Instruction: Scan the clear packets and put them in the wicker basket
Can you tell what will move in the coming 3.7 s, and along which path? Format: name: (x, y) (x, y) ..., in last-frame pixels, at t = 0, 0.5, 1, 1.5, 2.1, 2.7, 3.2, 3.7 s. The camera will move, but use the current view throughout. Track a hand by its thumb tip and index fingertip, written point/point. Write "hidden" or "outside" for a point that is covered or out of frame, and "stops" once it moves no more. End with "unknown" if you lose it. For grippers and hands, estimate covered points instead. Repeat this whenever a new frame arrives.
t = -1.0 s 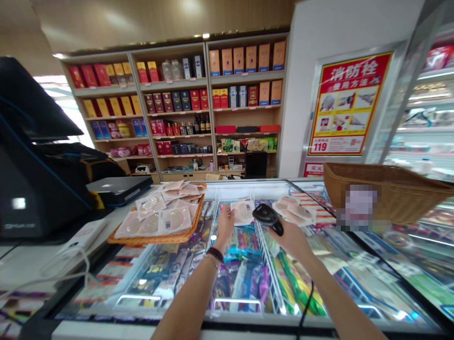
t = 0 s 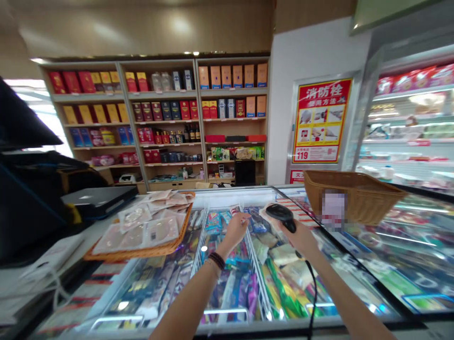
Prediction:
black handheld barcode scanner: (282, 214) (232, 211) (227, 221) (241, 215) (235, 224) (237, 224) (281, 219) (311, 224)
clear packet with beige pad: (160, 231) (160, 231) (162, 227) (202, 213) (209, 217) (210, 217) (239, 209) (281, 213)
left hand: (245, 221)/(250, 218) (166, 222)/(173, 210) (162, 229)/(159, 221) (202, 213)/(200, 209) (215, 225)/(207, 216) (214, 224)/(206, 216) (240, 214)/(235, 210) (275, 212)/(272, 202)
right hand: (280, 222)/(283, 230) (229, 220)/(235, 228) (225, 230)/(230, 235) (235, 223)/(243, 232) (232, 234)/(240, 243) (234, 233)/(241, 241) (276, 226)/(283, 236) (302, 228)/(311, 240)

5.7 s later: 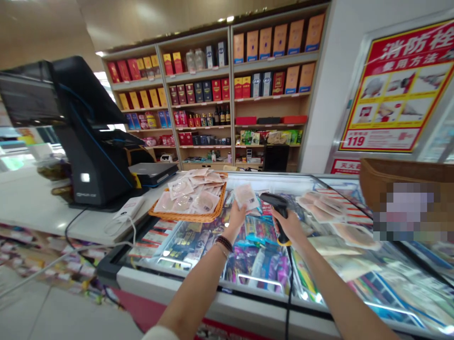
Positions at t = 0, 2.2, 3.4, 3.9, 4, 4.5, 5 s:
black handheld barcode scanner: (276, 203) (334, 210) (238, 201) (239, 201) (239, 200) (272, 197) (293, 204)
clear packet with beige pad: (206, 202) (206, 202) (207, 200) (207, 192) (208, 188) (249, 188) (267, 195)
left hand: (248, 201)/(244, 197) (283, 205)/(294, 196) (204, 205)/(199, 200) (201, 196)/(198, 192) (201, 194)/(200, 189) (240, 194)/(242, 188) (268, 200)/(261, 194)
right hand: (268, 208)/(276, 216) (325, 215)/(337, 228) (232, 207)/(240, 215) (233, 208)/(240, 214) (234, 207)/(241, 213) (266, 206)/(274, 213) (287, 209)/(294, 218)

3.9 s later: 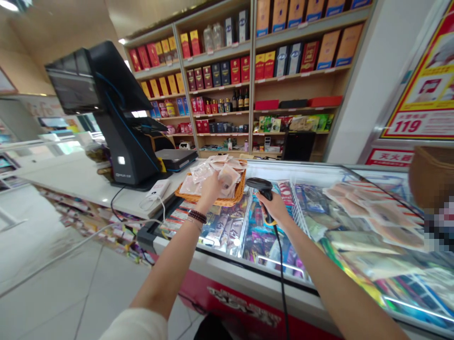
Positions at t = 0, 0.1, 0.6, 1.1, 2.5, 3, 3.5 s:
black handheld barcode scanner: (261, 187) (262, 186) (299, 185) (322, 194) (355, 199) (423, 217) (368, 204)
clear packet with beige pad: (228, 177) (229, 173) (272, 175) (291, 183) hidden (351, 190) hidden
left hand: (221, 181)/(219, 176) (222, 178)/(221, 174) (262, 181)/(263, 175) (291, 188)/(283, 182) unknown
right hand: (254, 193)/(262, 200) (256, 193)/(263, 199) (292, 193)/(300, 201) (314, 199)/(321, 209) (345, 205)/(355, 216) (402, 220)/(416, 233) (356, 211)/(371, 225)

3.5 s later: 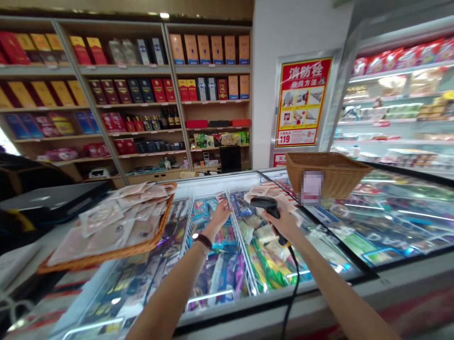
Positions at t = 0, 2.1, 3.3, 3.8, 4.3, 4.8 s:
black handheld barcode scanner: (266, 205) (221, 206) (223, 210) (262, 199) (297, 205) (269, 200)
clear packet with beige pad: hidden (200, 205) (203, 209) (227, 195) hidden hidden
right hand: (261, 212)/(270, 221) (215, 216)/(224, 221) (221, 219)/(227, 226) (259, 206)/(264, 213) (292, 210)/(296, 219) (264, 206)/(271, 216)

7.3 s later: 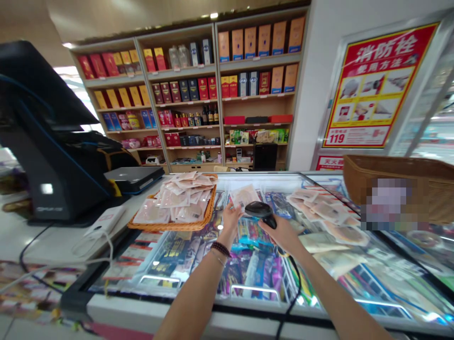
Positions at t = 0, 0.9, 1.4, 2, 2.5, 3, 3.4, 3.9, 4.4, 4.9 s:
black handheld barcode scanner: (261, 212) (272, 209) (347, 212) (364, 215) (264, 190) (245, 200) (244, 201) (247, 201) (252, 200) (281, 203)
clear packet with beige pad: (245, 198) (248, 200) (297, 192) hidden hidden hidden hidden hidden hidden hidden
clear packet with beige pad: hidden hidden hidden hidden hidden (184, 177) (186, 191) (192, 192) (194, 183) (253, 193)
left hand: (242, 203)/(238, 202) (245, 201)/(242, 202) (290, 191)/(286, 191) (283, 203)/(283, 193) (199, 182)/(199, 170) (195, 188)/(202, 187) (201, 206)/(203, 205) (189, 198)/(182, 189) (189, 188)/(184, 182) (252, 200)/(245, 196)
right hand: (258, 221)/(265, 227) (268, 217)/(276, 226) (338, 217)/(347, 230) (353, 220)/(363, 234) (259, 195)/(265, 204) (239, 208)/(245, 215) (240, 209)/(246, 217) (241, 208)/(248, 216) (245, 208)/(252, 215) (273, 210)/(282, 220)

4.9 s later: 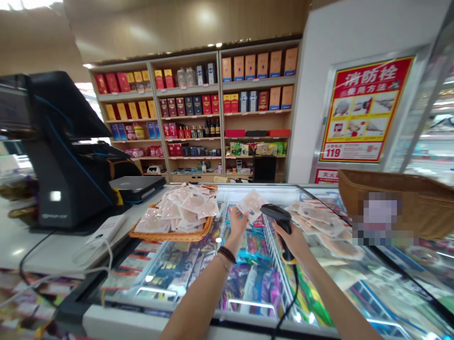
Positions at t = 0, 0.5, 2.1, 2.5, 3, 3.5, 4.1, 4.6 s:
black handheld barcode scanner: (277, 215) (269, 224) (347, 226) (272, 203) (239, 219) (249, 215) (261, 218) (265, 218)
clear packet with beige pad: (251, 205) (247, 207) (300, 207) hidden hidden hidden hidden hidden
clear packet with beige pad: (194, 202) (194, 202) (194, 202) (194, 201) (194, 199) (213, 195) (242, 213) (243, 213)
right hand: (270, 222)/(279, 232) (266, 233)/(274, 242) (338, 231)/(348, 245) (266, 209)/(273, 219) (235, 228)/(241, 234) (242, 224)/(249, 231) (256, 225)/(262, 237) (259, 225)/(267, 237)

